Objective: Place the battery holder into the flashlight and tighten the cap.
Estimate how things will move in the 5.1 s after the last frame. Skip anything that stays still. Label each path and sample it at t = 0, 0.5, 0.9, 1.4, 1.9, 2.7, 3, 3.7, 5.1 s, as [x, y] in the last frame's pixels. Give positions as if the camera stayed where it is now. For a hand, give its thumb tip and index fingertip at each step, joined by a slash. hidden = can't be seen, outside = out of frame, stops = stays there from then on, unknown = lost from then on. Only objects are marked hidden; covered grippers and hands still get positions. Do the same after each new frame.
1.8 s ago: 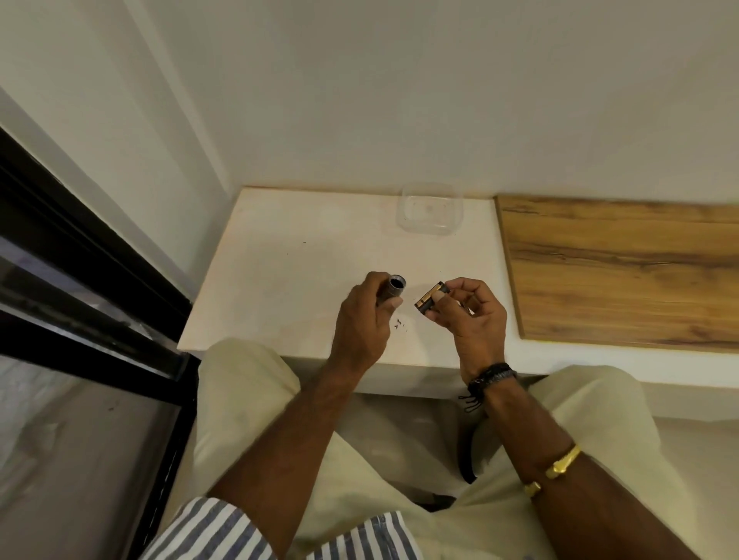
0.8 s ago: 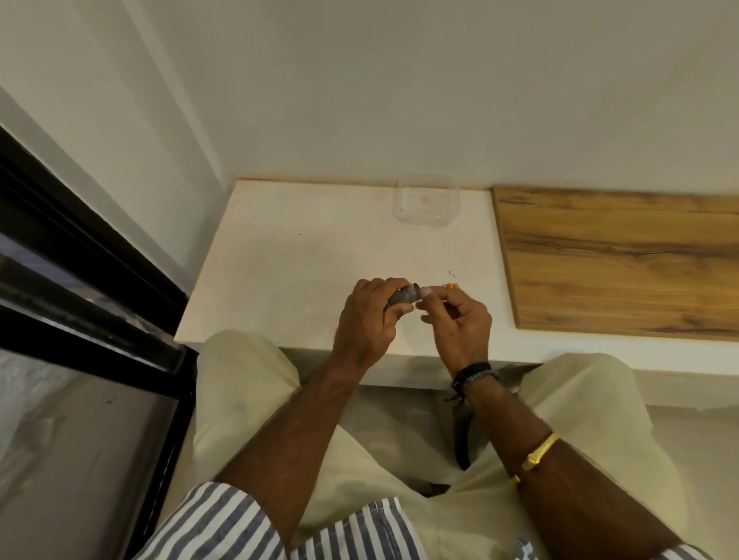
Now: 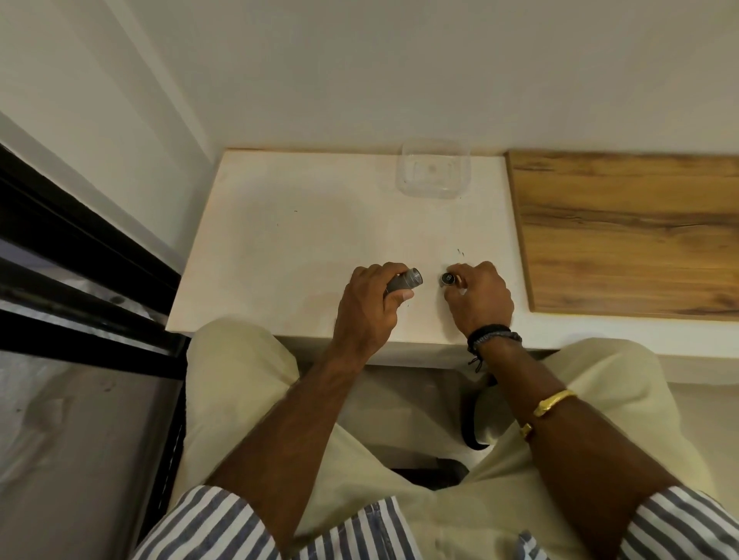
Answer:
gray flashlight tail cap: [449, 278] [443, 274] [431, 281] [427, 284] [428, 290] [427, 286] [427, 288] [428, 291] [427, 285]
left hand: [405, 288]/[401, 269] [404, 289]/[402, 269] [404, 289]/[404, 270] [404, 291]/[404, 273] [409, 296]/[410, 278] [408, 295]/[409, 276] [406, 295]/[408, 277] [410, 298]/[412, 280] [407, 293]/[409, 274]
right hand: [450, 282]/[453, 268] [439, 279]/[445, 268] [424, 292]/[436, 265] [431, 292]/[426, 271] [431, 280]/[436, 292] [426, 284]/[434, 268] [431, 282]/[433, 290] [433, 277]/[440, 300] [422, 293]/[434, 259]

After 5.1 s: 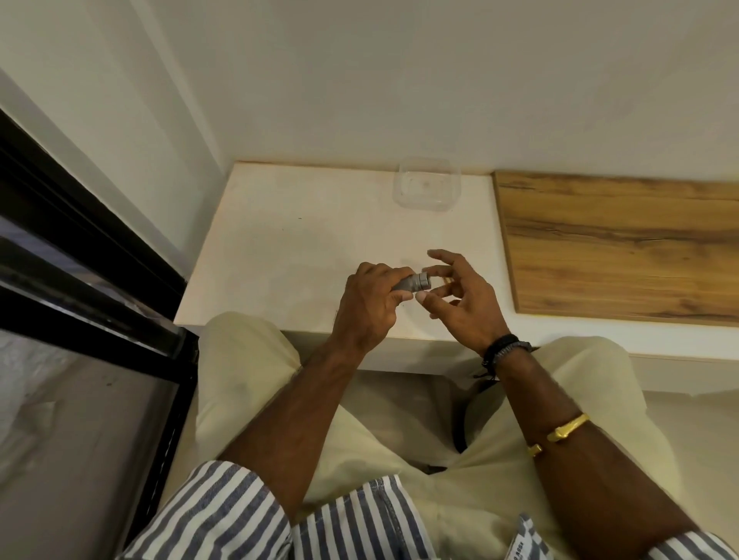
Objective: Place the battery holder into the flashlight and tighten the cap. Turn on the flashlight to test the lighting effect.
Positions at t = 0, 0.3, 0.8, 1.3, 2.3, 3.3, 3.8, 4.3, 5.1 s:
gray metal flashlight: [404, 284] [406, 286] [406, 285] [409, 284] [426, 290] [446, 280] [449, 280] [448, 280] [432, 259]
left hand: [404, 289]/[406, 272] [407, 291]/[410, 276] [406, 291]/[407, 275] [404, 290]/[409, 276] [395, 261]/[397, 255] [332, 241]/[367, 248] [332, 241]/[368, 248] [332, 240]/[371, 247] [301, 240]/[337, 243]
right hand: [418, 287]/[429, 258] [426, 278]/[427, 281] [427, 285]/[425, 270] [423, 282]/[424, 269] [449, 265]/[438, 260] [479, 264]/[468, 262] [481, 267]/[470, 264] [480, 268]/[471, 266] [421, 264]/[432, 248]

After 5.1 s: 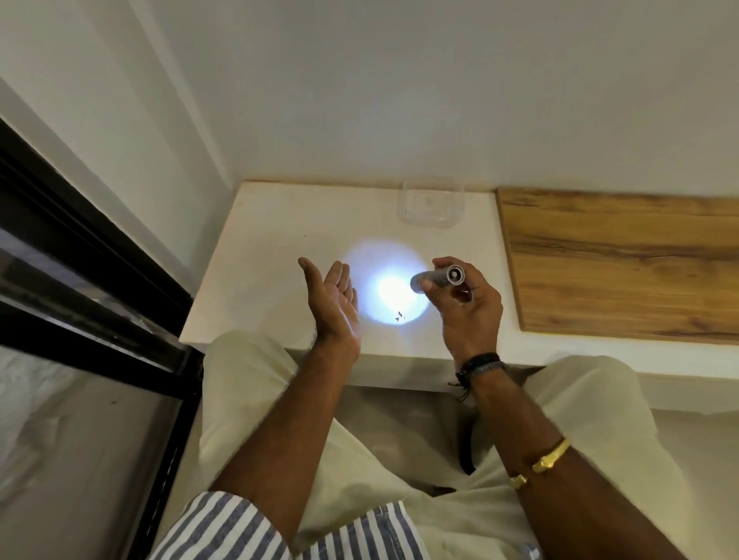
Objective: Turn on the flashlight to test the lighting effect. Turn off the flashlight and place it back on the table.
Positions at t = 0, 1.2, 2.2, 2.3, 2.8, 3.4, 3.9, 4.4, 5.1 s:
gray metal flashlight: [436, 278] [457, 266] [446, 296] [443, 296] [426, 277] [373, 218] [354, 173] stops
left hand: [306, 260]/[342, 261] [309, 258]/[345, 257] [338, 260]/[381, 264] [337, 260]/[381, 264] [404, 280]/[402, 265] [377, 216]/[369, 199] [360, 169]/[353, 157] [354, 174]/[349, 162] [353, 175]/[345, 160]
right hand: [425, 284]/[436, 268] [470, 261]/[470, 254] [476, 287]/[459, 284] [474, 287]/[458, 282] [413, 290]/[419, 270] [374, 231]/[379, 214] [357, 181]/[360, 169] stops

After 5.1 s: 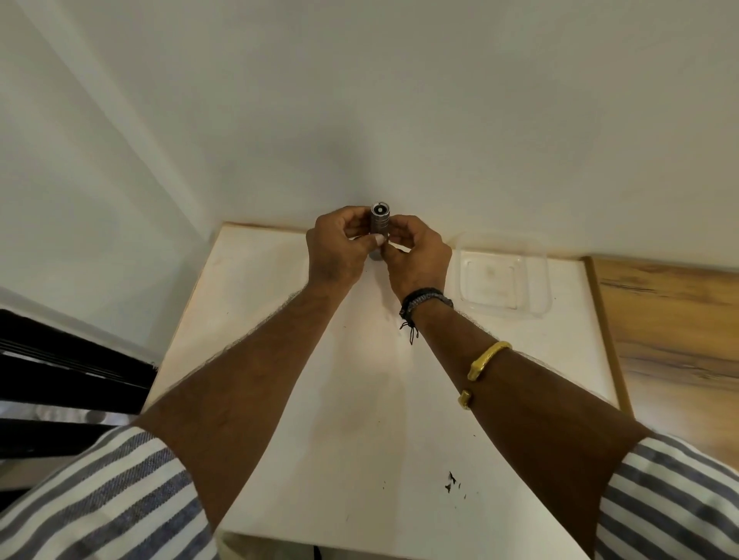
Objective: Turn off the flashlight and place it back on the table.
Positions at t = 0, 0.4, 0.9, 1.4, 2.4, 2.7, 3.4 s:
bunch of orange and black batteries: [563, 483] [563, 483] [563, 483] [552, 458] [533, 460] [538, 449] [533, 332]
left hand: [383, 237]/[372, 212] [380, 263]/[363, 248] [516, 447]/[503, 418] [531, 452]/[518, 423] [516, 453]/[514, 433] [524, 447]/[504, 426] [513, 321]/[501, 308]
right hand: [382, 244]/[390, 223] [419, 263]/[427, 245] [572, 415]/[576, 408] [549, 451]/[558, 433] [535, 450]/[538, 445] [523, 447]/[528, 422] [528, 342]/[536, 325]

